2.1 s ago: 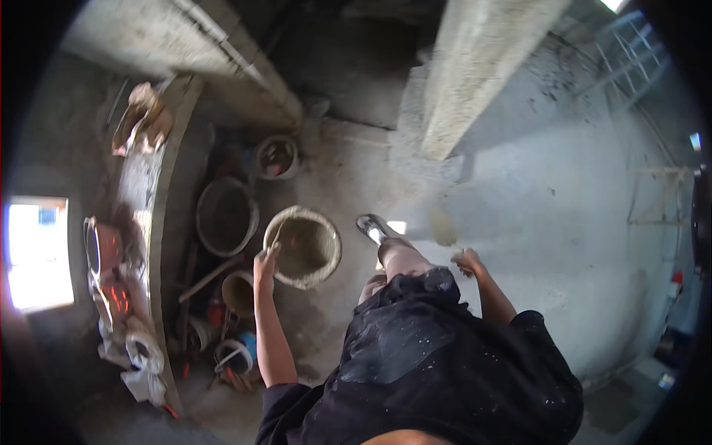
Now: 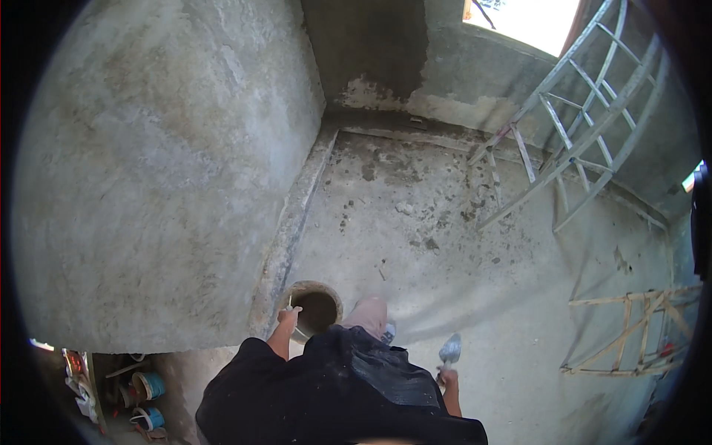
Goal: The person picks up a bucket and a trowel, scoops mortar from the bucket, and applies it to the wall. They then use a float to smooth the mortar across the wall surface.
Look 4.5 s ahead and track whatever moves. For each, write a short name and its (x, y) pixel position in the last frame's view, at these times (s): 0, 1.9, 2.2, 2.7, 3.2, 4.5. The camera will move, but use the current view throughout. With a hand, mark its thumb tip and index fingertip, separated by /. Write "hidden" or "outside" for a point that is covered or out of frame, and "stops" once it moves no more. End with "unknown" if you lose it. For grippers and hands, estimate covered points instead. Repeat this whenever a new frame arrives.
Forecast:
orange mortar-coated bucket: (311, 310) (396, 76) (387, 86) (384, 60) (363, 48) (366, 113)
pointed masonry trowel: (449, 355) (405, 60) (378, 50) (396, 36) (371, 65) (375, 95)
left hand: (300, 311)/(293, 314) (372, 71)/(370, 74) (374, 122)/(378, 120) (377, 72)/(373, 74) (358, 50)/(357, 51) (366, 116)/(363, 122)
right hand: (436, 367)/(435, 372) (415, 73)/(417, 74) (396, 62)/(396, 62) (408, 42)/(409, 45) (392, 57)/(383, 56) (394, 84)/(382, 89)

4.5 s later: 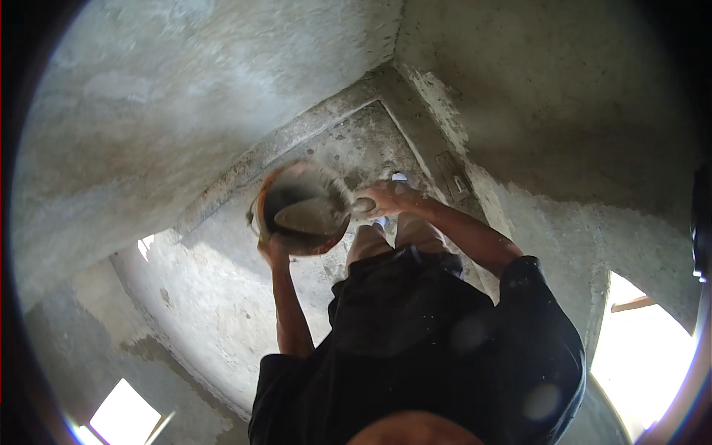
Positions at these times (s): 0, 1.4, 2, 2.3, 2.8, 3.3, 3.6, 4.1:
orange mortar-coated bucket: (304, 208) (349, 169) (331, 186) (313, 216) (312, 241) (350, 175) (353, 172) (331, 187)
pointed masonry trowel: (320, 215) (371, 178) (355, 191) (340, 209) (439, 114) (376, 148) (375, 188) (360, 177)
left hand: (279, 234)/(278, 228) (315, 179)/(316, 174) (300, 206)/(300, 205) (291, 244)/(288, 242) (287, 260)/(287, 260) (318, 191)/(316, 189) (321, 179)/(322, 173) (298, 201)/(300, 193)
right hand: (367, 217)/(358, 196) (408, 193)/(405, 181) (394, 210)/(392, 185) (385, 214)/(374, 194) (452, 124)/(456, 127) (414, 179)/(412, 161) (414, 203)/(414, 182) (400, 195)/(396, 181)

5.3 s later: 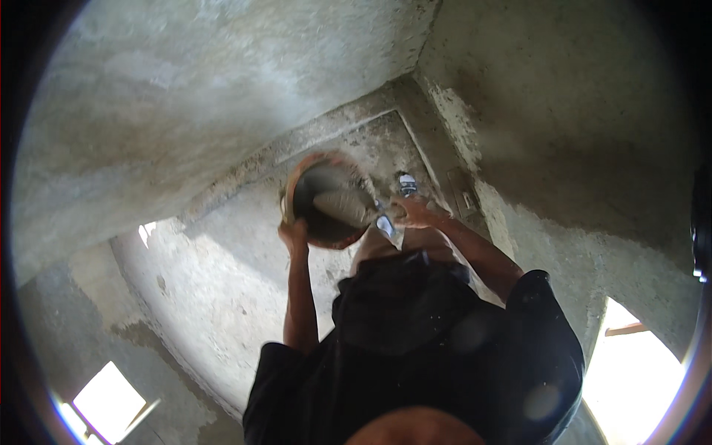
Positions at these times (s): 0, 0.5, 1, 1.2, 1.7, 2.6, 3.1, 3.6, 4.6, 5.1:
orange mortar-coated bucket: (329, 199) (313, 255) (346, 197) (369, 169) (381, 161) (321, 243) (352, 192) (391, 161) (319, 249) (337, 208)
pointed masonry trowel: (354, 208) (446, 90) (398, 175) (399, 146) (389, 180) (464, 100) (399, 171) (399, 177) (436, 152) (390, 164)
left hand: (301, 221)/(299, 219) (294, 267)/(291, 265) (322, 220)/(320, 219) (336, 189)/(334, 186) (347, 171)/(346, 162) (298, 258)/(293, 256) (325, 217)/(323, 214) (366, 164)/(361, 151) (295, 263)/(292, 263) (310, 230)/(307, 229)
right hand: (394, 223)/(389, 205) (449, 101)/(445, 105) (425, 188)/(430, 171) (434, 171)/(436, 161) (428, 191)/(422, 180) (458, 123)/(457, 124) (431, 185)/(433, 171) (433, 185)/(428, 176) (446, 147)/(438, 156) (425, 186)/(427, 171)

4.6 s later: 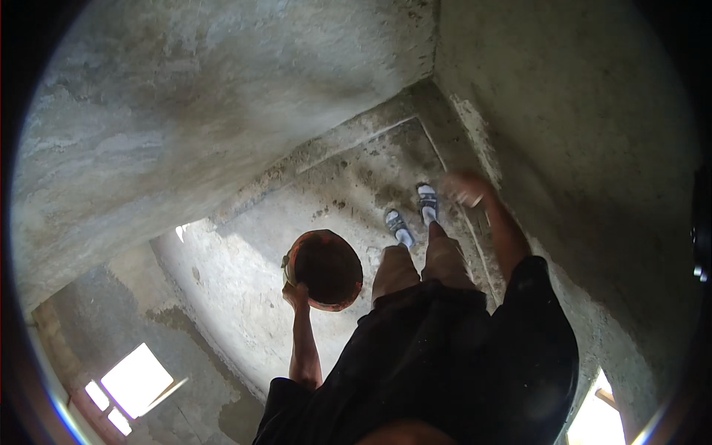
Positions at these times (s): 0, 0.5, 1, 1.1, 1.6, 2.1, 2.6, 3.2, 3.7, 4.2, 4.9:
orange mortar-coated bucket: (324, 269) (333, 239) (350, 214) (354, 214) (357, 212) (336, 252) (341, 236) (360, 243) (377, 244) (359, 294) (397, 280)
pointed masonry trowel: (442, 178) (379, 203) (390, 199) (383, 212) (380, 217) (453, 165) (385, 221) (390, 234) (395, 255) (469, 184) (432, 227)
left hand: (301, 282)/(299, 280) (308, 260)/(306, 257) (320, 218)/(318, 205) (323, 218)/(319, 197) (323, 225)/(320, 220) (313, 265)/(310, 263) (312, 254)/(311, 250) (331, 241)/(332, 220) (344, 255)/(344, 250) (338, 309)/(337, 307) (369, 294)/(366, 286)
right hand: (452, 175)/(446, 181) (412, 230)/(421, 210) (419, 220)/(419, 202) (422, 229)/(423, 210) (417, 242)/(417, 223) (466, 183)/(463, 187) (413, 243)/(420, 222) (424, 257)/(420, 242) (430, 277)/(437, 256) (472, 201)/(468, 204) (461, 262)/(462, 244)

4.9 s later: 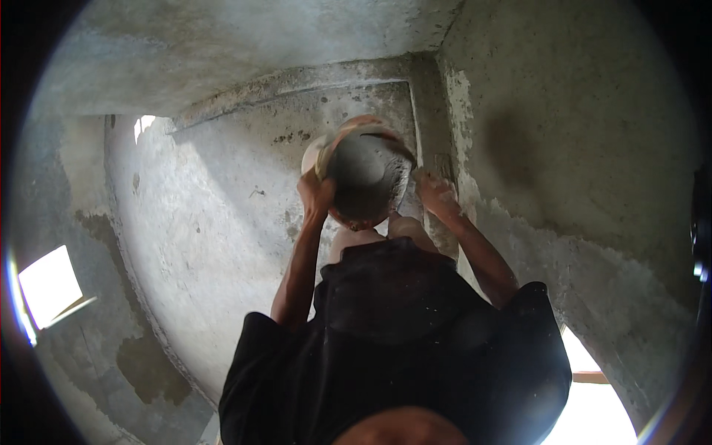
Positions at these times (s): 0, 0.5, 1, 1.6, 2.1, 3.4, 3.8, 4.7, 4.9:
orange mortar-coated bucket: (362, 171) (375, 164) (336, 165) (282, 204) (336, 135) (344, 139) (296, 171) (370, 108) (369, 115)
pointed masonry trowel: (400, 155) (387, 172) (357, 174) (405, 131) (382, 131) (362, 163) (463, 106) (374, 131) (374, 137)
left hand: (328, 177)/(325, 171) (347, 159)/(350, 137) (306, 169)/(306, 163) (260, 208)/(259, 204) (302, 150)/(300, 150) (309, 146)/(306, 145) (273, 175)/(269, 173) (336, 106)/(338, 99) (333, 108)/(334, 102)
right hand: (420, 197)/(425, 182) (415, 203)/(417, 189) (384, 207)/(391, 186) (418, 146)/(418, 149) (406, 153)/(413, 147) (396, 192)/(393, 177) (451, 131)/(459, 128) (398, 152)/(403, 143) (398, 166)/(401, 156)

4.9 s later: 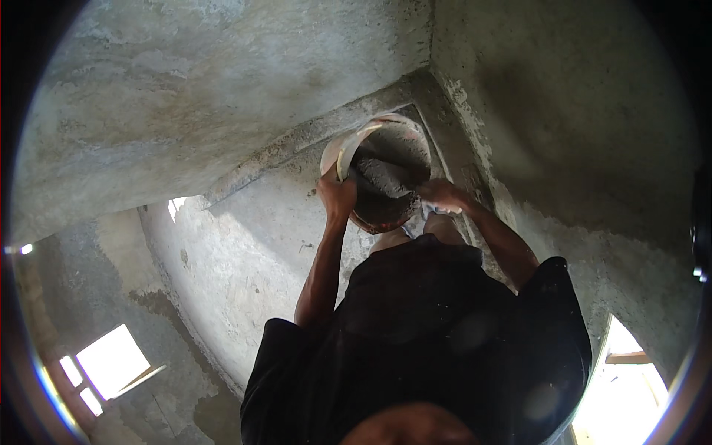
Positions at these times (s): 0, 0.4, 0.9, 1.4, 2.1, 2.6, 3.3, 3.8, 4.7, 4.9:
orange mortar-coated bucket: (380, 170) (356, 194) (336, 235) (369, 177) (377, 175) (341, 219) (369, 188) (370, 191) (395, 219) (405, 227)
pointed masonry trowel: (393, 180) (382, 192) (418, 79) (398, 154) (390, 180) (393, 192) (398, 178) (383, 198) (403, 197) (406, 214)
left hand: (347, 175)/(345, 167) (326, 213)/(323, 213) (312, 248)/(307, 247) (334, 190)/(330, 188) (344, 184)/(342, 177) (316, 231)/(313, 228) (334, 206)/(332, 204) (342, 195)/(341, 178) (365, 226)/(365, 205) (377, 234)/(379, 214)
right hand: (423, 201)/(423, 189) (415, 214)/(410, 198) (430, 110)/(442, 105) (421, 185)/(420, 176) (421, 205)/(420, 186) (421, 208)/(419, 208) (420, 208)/(423, 192) (405, 220)/(409, 208) (427, 225)/(424, 213) (428, 236)/(426, 222)

